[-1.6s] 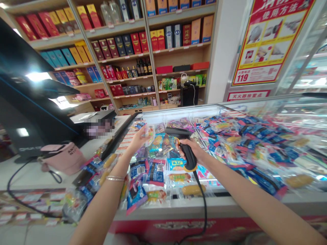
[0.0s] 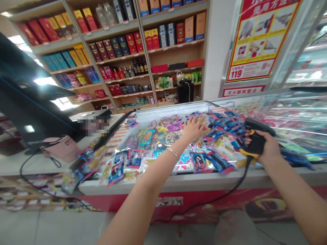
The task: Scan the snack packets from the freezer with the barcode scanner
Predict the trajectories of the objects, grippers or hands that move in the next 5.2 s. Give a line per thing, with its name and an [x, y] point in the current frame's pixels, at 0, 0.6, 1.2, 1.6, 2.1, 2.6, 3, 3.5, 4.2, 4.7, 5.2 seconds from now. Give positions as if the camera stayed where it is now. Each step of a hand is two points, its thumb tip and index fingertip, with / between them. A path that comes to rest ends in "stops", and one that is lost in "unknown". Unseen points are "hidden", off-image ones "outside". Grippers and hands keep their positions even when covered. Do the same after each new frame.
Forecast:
black and yellow barcode scanner: [257, 138] [259, 135] [164, 130] [152, 142] [154, 139] [158, 136] [158, 136] [153, 140] [153, 139] [152, 139] [152, 135]
clear packet with yellow snack: hidden hidden hidden hidden [121, 122] [130, 123] [131, 127] [130, 132] [132, 131] stops
left hand: [205, 125]/[204, 117] [202, 120]/[198, 111] [108, 126]/[98, 119] [105, 135]/[106, 135] [123, 126]/[126, 126] [128, 129]/[128, 125] [129, 128]/[129, 127] [133, 136]/[131, 136] [134, 136]/[132, 138] [134, 134]/[132, 138] [127, 124]/[134, 134]
right hand: [254, 132]/[251, 132] [255, 130]/[251, 126] [161, 125]/[160, 130] [148, 137]/[148, 141] [150, 135]/[149, 139] [155, 131]/[153, 135] [155, 131]/[153, 135] [149, 136]/[148, 141] [147, 136]/[148, 142] [147, 136]/[148, 141] [147, 133]/[148, 137]

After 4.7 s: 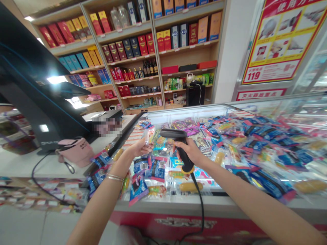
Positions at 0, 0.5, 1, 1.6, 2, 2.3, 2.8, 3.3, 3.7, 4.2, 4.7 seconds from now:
black and yellow barcode scanner: [181, 147] [182, 143] [178, 143] [178, 142] [181, 148] [181, 149] [178, 154] [180, 151] [182, 149] stops
clear packet with yellow snack: [150, 135] [151, 134] [151, 134] [154, 136] [151, 138] [147, 140] [136, 145] [152, 143] [160, 142] stops
left hand: [152, 139]/[150, 142] [146, 127]/[153, 139] [145, 126]/[155, 140] [150, 126]/[158, 142] [153, 131]/[151, 135] unknown
right hand: [175, 143]/[175, 150] [176, 140]/[176, 145] [172, 147]/[176, 149] [173, 145]/[176, 148] [174, 144]/[174, 149] [175, 144]/[175, 151] [172, 152]/[171, 156] [174, 147]/[174, 151] [176, 145]/[177, 149] [177, 143]/[178, 146] [177, 142]/[178, 145]

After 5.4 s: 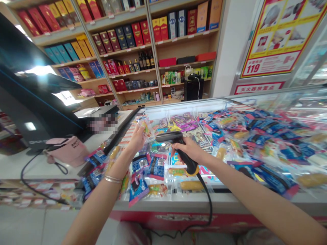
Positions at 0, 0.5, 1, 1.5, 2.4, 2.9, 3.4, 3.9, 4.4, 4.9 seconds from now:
black and yellow barcode scanner: [180, 148] [180, 150] [179, 150] [210, 118] [306, 148] [279, 141] [187, 138] [191, 138] [188, 138] [188, 137]
clear packet with yellow snack: [146, 129] [146, 128] [146, 130] [147, 118] [234, 125] hidden hidden hidden hidden hidden
clear packet with yellow snack: hidden hidden hidden hidden hidden hidden [112, 164] [159, 131] [163, 132] [160, 129]
left hand: [147, 125]/[147, 119] [147, 125]/[142, 115] [148, 125]/[143, 114] [156, 117]/[155, 112] [243, 126]/[236, 115] [152, 129]/[151, 122] [123, 146]/[124, 147] [160, 132]/[160, 126] [167, 134]/[170, 127] [164, 128]/[162, 123]
right hand: [173, 147]/[173, 152] [173, 149]/[174, 155] [171, 148]/[172, 152] [205, 111]/[201, 115] [293, 143]/[295, 144] [249, 132]/[251, 133] [177, 138]/[182, 140] [183, 139]/[187, 141] [181, 140]/[186, 145] [182, 139]/[186, 145]

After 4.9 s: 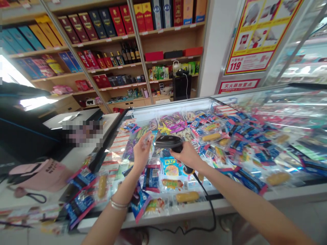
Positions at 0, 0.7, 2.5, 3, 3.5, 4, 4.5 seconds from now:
black and yellow barcode scanner: [176, 148] [177, 146] [298, 157] [293, 156] [287, 153] [233, 142] [164, 155]
clear packet with yellow snack: [148, 141] [148, 140] [224, 129] [222, 134] [221, 133] hidden hidden
left hand: [153, 140]/[150, 133] [152, 140]/[150, 133] [228, 133]/[221, 120] [232, 135]/[227, 124] [222, 129]/[215, 118] [103, 138]/[100, 131] [98, 168]/[87, 163]
right hand: [171, 151]/[175, 157] [172, 150]/[175, 154] [282, 141]/[283, 149] [280, 147]/[284, 150] [273, 148]/[278, 146] [221, 138]/[223, 138] [156, 155]/[158, 156]

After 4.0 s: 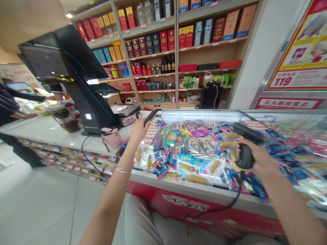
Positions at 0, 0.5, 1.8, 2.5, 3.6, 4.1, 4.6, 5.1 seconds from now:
black and yellow barcode scanner: [246, 146] [185, 145] [185, 145] [185, 142] [185, 143] [185, 143] [185, 143] [197, 133]
blue and pink snack packet: [127, 147] [127, 148] [165, 129] [163, 126] [165, 127] [163, 128] stops
left hand: [149, 122]/[146, 118] [138, 143]/[132, 137] [164, 126]/[167, 124] [166, 131]/[164, 125] [168, 131]/[165, 125] [165, 128]/[164, 127] stops
right hand: [236, 141]/[238, 141] [179, 143]/[180, 145] [182, 142]/[182, 146] [182, 141]/[182, 145] [181, 142]/[180, 144] [181, 143]/[182, 146] [181, 144]/[182, 148] [194, 129]/[192, 131]

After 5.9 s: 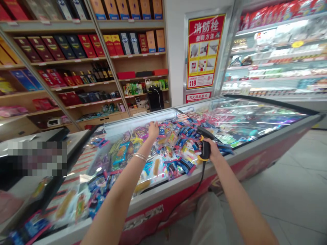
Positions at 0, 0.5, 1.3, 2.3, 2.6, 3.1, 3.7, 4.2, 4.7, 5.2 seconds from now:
black and yellow barcode scanner: [205, 144] [209, 145] [169, 164] [155, 165] [160, 156] [160, 144] [153, 139] [144, 149] [141, 151] [141, 154]
blue and pink snack packet: [156, 126] [166, 128] hidden hidden hidden hidden hidden hidden hidden hidden
clear packet with plain yellow snack: [143, 186] [143, 186] [143, 186] [138, 181] [129, 166] [125, 157] stops
clear snack packet with corn print: [131, 181] [131, 181] [131, 181] [132, 174] [122, 162] [122, 155] [123, 152] [116, 148] [119, 148] [120, 150]
left hand: [156, 122]/[155, 123] [167, 128]/[167, 126] [99, 173]/[101, 166] [137, 181]/[138, 168] [130, 167]/[129, 158] [124, 154]/[125, 150] [120, 153]/[124, 150] [115, 147]/[117, 146] [120, 149]/[118, 143] [116, 151]/[123, 146]
right hand: [203, 139]/[202, 140] [205, 139]/[205, 140] [162, 161]/[165, 159] [149, 161]/[152, 161] [155, 153]/[156, 153] [155, 141]/[157, 142] [148, 138]/[150, 139] [138, 148]/[140, 149] [134, 151]/[137, 153] [135, 156]/[138, 159]

